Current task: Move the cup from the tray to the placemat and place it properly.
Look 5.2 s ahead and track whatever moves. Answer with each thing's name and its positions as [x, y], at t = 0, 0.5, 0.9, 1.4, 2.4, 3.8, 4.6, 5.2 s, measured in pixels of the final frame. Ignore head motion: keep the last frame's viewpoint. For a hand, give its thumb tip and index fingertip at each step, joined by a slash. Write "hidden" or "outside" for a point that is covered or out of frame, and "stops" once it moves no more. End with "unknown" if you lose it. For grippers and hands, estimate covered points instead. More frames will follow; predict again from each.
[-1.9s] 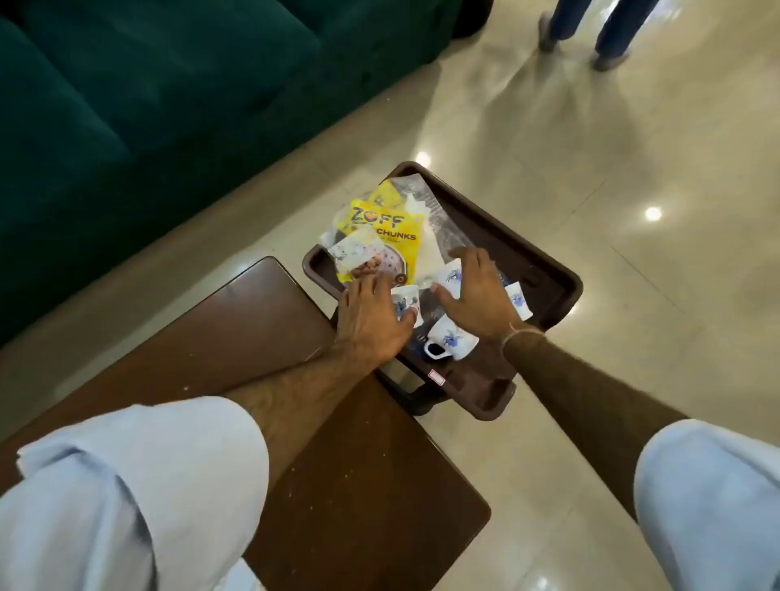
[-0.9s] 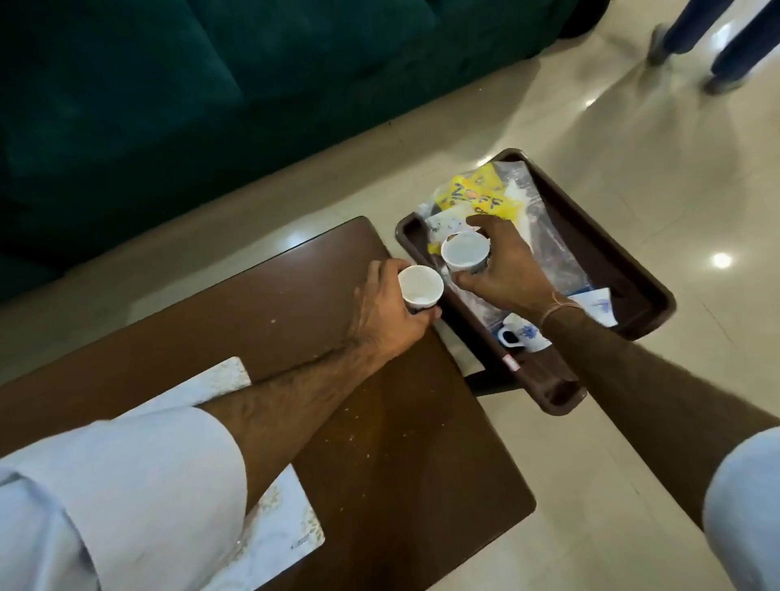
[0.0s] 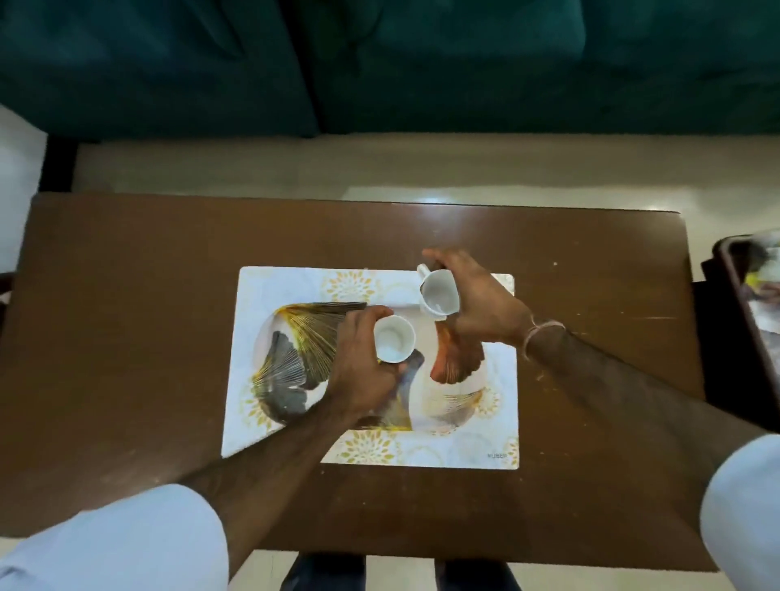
white cup with blue flowers: [394, 339] [350, 383] [348, 388] stops
white cup with blue flowers: [439, 294] [362, 328] [347, 340] [345, 337] hidden hidden [345, 337] [345, 337]
white cup with blue flowers: outside outside outside outside outside [713, 332] [412, 374] [403, 385]
white cup with blue flowers: outside outside outside outside outside outside [433, 323] [409, 333]
left hand: [414, 362]/[390, 315] [365, 407]/[344, 356] [365, 416]/[329, 364] [347, 362]/[322, 326] [762, 359]/[757, 331] [747, 357]/[716, 314] [430, 388]/[401, 353] [434, 409]/[386, 371]
right hand: [446, 323]/[428, 256] [359, 360]/[336, 297] [358, 364]/[315, 311] [359, 358]/[342, 295] outside [761, 321]/outside [426, 346]/[435, 299] [390, 355]/[413, 303]

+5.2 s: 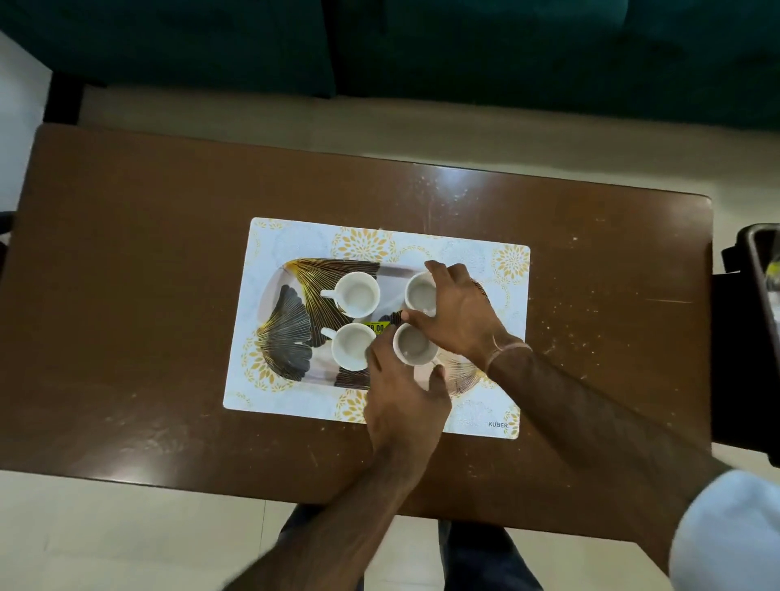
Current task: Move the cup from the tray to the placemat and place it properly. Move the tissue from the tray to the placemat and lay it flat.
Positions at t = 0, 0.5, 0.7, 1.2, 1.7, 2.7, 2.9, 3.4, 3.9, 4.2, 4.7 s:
white cup with blue flowers: [414, 344] [412, 342] [408, 344] [398, 348] stops
white cup with blue flowers: [423, 295] [426, 295] [417, 296] [403, 299] hidden hidden hidden hidden hidden hidden hidden
clear zip bag with blue seal: outside outside outside outside outside [766, 282] [763, 280] outside [771, 284] outside outside
left hand: [444, 370]/[399, 329] [357, 330]/[366, 300] [359, 327]/[366, 307] [358, 331]/[367, 300] [477, 287]/[480, 272] outside outside outside outside outside outside
right hand: [402, 315]/[428, 266] [420, 332]/[420, 302] [414, 330]/[410, 306] [399, 338]/[397, 309] [487, 303]/[494, 282] outside outside unknown

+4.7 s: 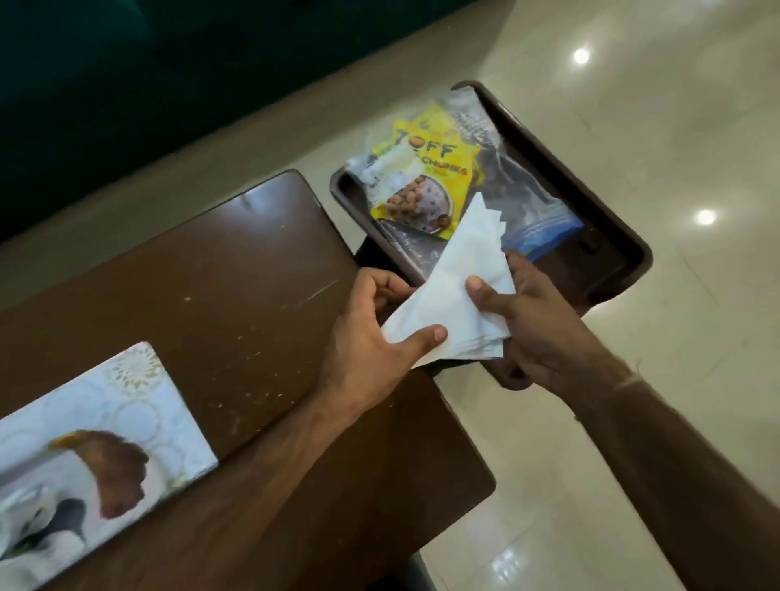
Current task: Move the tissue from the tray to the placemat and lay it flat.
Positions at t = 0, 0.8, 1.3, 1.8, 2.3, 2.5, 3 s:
folded white tissue: [461, 292] [161, 494] [116, 573] [128, 551] [95, 581] outside [105, 561]
left hand: [448, 327]/[410, 291] [142, 497]/[119, 498] [97, 584]/[92, 588] [87, 590]/[81, 590] outside outside outside/[121, 546]
right hand: [471, 277]/[469, 257] [164, 488]/[200, 441] [97, 528]/[119, 518] [127, 491]/[149, 458] [110, 521]/[87, 478] [134, 545]/[126, 514] [129, 539]/[120, 501]

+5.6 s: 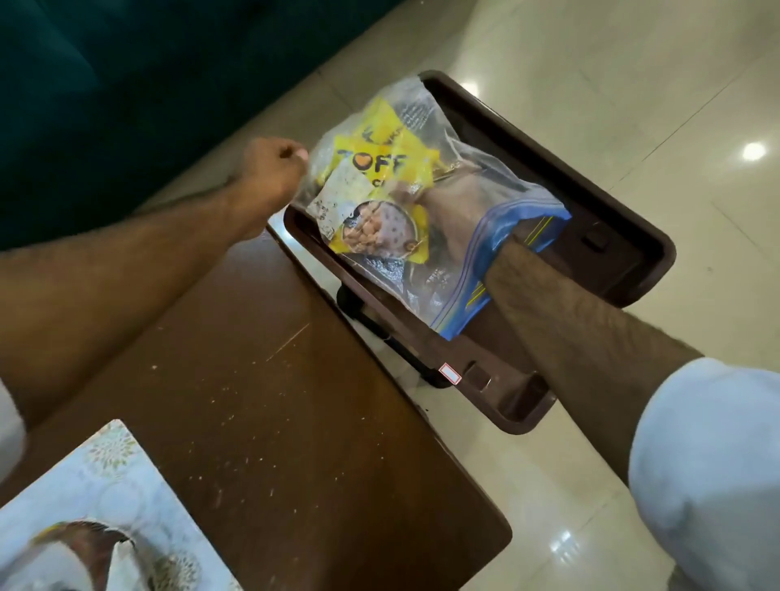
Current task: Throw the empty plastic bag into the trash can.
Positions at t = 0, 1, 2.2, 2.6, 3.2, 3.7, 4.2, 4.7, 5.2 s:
clear zip bag with blue seal: [420, 207] [336, 211] outside hidden hidden hidden hidden hidden outside
yellow Zoff soya chunks packet: [378, 201] [527, 315] [429, 420] [429, 420] hidden hidden hidden hidden hidden
yellow Zoff soya chunks packet: [384, 129] [511, 247] [393, 324] hidden hidden hidden hidden hidden hidden
left hand: [304, 154]/[310, 156] [211, 140]/[217, 133] outside unknown
right hand: [409, 202]/[432, 175] [557, 241]/[578, 175] [120, 133]/[93, 127] unknown

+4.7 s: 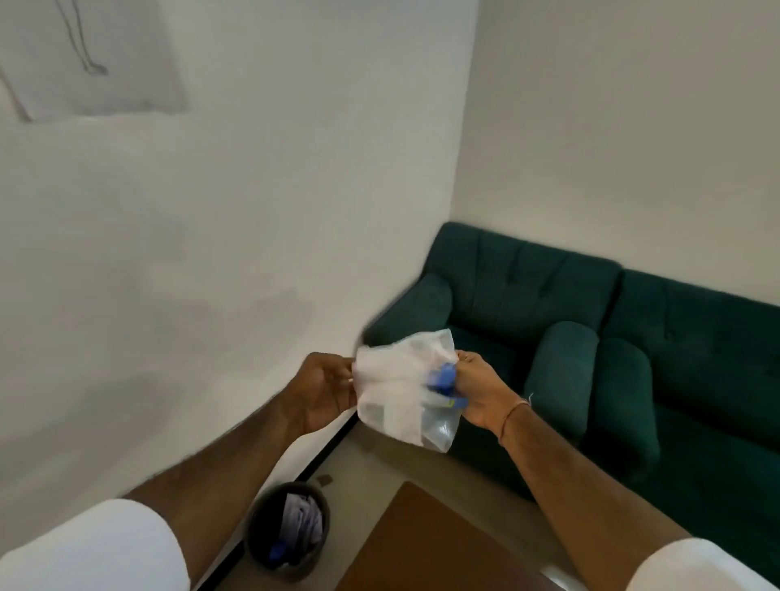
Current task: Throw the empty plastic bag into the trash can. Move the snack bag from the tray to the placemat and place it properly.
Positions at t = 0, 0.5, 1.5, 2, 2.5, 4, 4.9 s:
clear zip bag with blue seal: [408, 390] [276, 487] [293, 543] [279, 536] [279, 536] hidden hidden
left hand: [355, 378]/[373, 378] [273, 482]/[276, 474] outside [282, 500]/[278, 487] [291, 368]/[283, 348] [779, 291]/[741, 224] outside
right hand: [431, 374]/[418, 371] [295, 458]/[292, 460] [292, 538]/[292, 538] [285, 488]/[296, 483] [298, 359]/[311, 347] outside outside

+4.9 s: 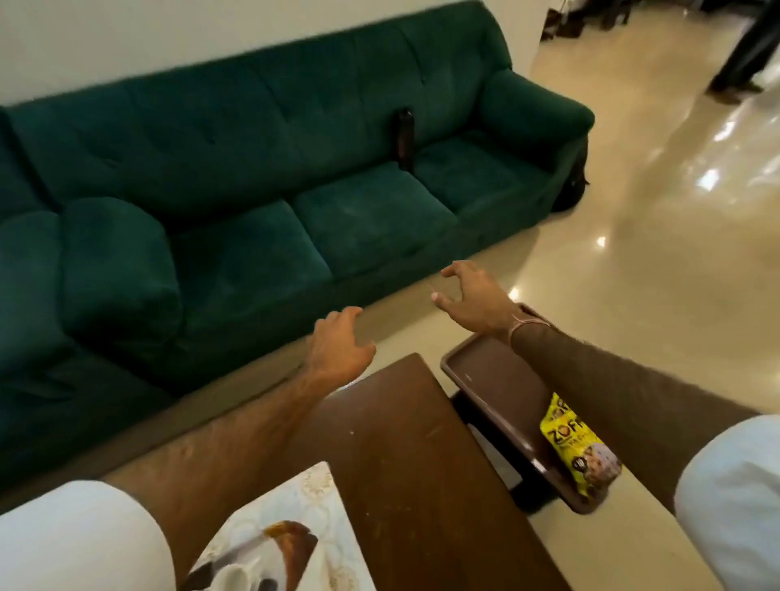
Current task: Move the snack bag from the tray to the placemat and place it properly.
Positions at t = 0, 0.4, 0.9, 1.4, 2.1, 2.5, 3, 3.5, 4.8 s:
yellow Zoff soya chunks packet: [580, 453] [580, 453] [578, 451] [585, 447] [488, 367] [361, 382] [294, 493] [329, 549] [309, 584]
yellow Zoff soya chunks packet: [558, 409] [558, 409] [585, 403] [577, 397] [421, 362] [259, 424] outside outside outside
left hand: [373, 344]/[358, 308] [491, 390]/[480, 370] [570, 409]/[554, 400] [574, 402]/[566, 404] [410, 356]/[401, 353] [236, 421]/[224, 418] outside outside outside
right hand: [433, 296]/[445, 276] [536, 359]/[545, 344] [582, 428]/[598, 415] [598, 440]/[596, 432] [493, 361]/[482, 356] [357, 377]/[353, 368] [282, 493]/[283, 483] [319, 549]/[323, 536] [293, 566]/[299, 521]

